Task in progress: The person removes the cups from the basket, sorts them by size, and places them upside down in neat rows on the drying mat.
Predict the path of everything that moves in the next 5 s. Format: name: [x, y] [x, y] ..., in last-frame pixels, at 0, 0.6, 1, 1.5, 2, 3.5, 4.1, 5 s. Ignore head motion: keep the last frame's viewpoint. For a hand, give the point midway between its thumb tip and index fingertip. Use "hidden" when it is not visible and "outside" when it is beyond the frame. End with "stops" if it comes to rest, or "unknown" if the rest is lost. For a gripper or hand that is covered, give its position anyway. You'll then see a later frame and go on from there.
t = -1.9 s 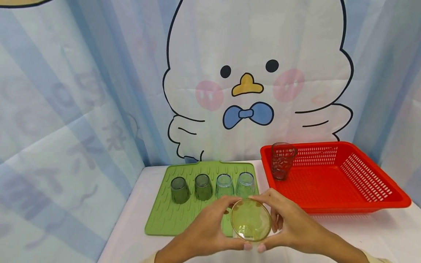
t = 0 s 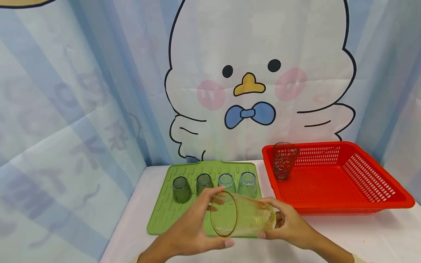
tall yellow glass: [242, 216] [249, 218] [246, 225] [241, 222] [241, 221] [200, 203] stops
left hand: [231, 210] [227, 221] [227, 230] [214, 223] [185, 216] [172, 218] stops
right hand: [258, 216] [270, 211] [264, 215] [256, 213] [252, 210] [199, 193] [195, 191] [196, 189]

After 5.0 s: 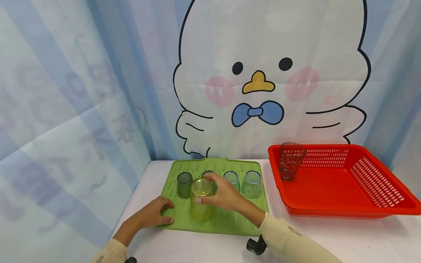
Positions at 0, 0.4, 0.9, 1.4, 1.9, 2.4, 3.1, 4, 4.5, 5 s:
tall smoky gray glass: [290, 161] [290, 161] [290, 161] [290, 161] [290, 161] [292, 161] [294, 160] [296, 160] [277, 190] [255, 215]
left hand: [176, 213] [176, 214] [176, 214] [176, 214] [176, 214] [177, 214] [177, 214] [187, 197] [207, 200] [233, 215]
right hand: [202, 187] [219, 181] [266, 154] [295, 143] [296, 151] [293, 155] [293, 152] [298, 156] [277, 186] [255, 210]

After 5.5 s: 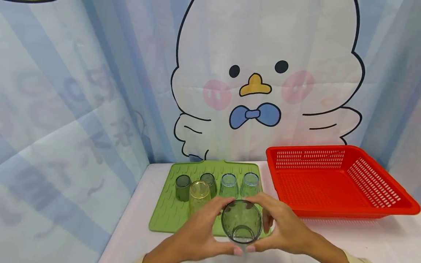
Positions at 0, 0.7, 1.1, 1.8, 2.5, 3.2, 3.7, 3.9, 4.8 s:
tall smoky gray glass: [242, 223] [238, 226] [240, 218] [237, 211] [244, 215] [239, 224] [242, 216] [243, 211] [237, 199]
left hand: [240, 221] [239, 218] [239, 210] [231, 205] [221, 211] [219, 225] [197, 221] [188, 218] [175, 213]
right hand: [244, 222] [243, 221] [239, 225] [244, 223] [263, 213] [258, 215] [255, 207] [254, 201] [239, 189]

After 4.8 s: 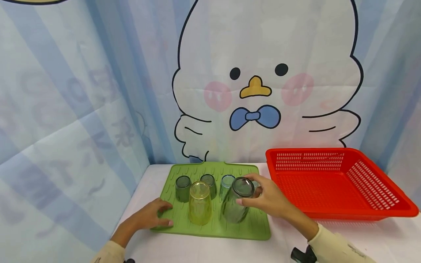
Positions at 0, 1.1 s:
right hand: [239, 190] [228, 192]

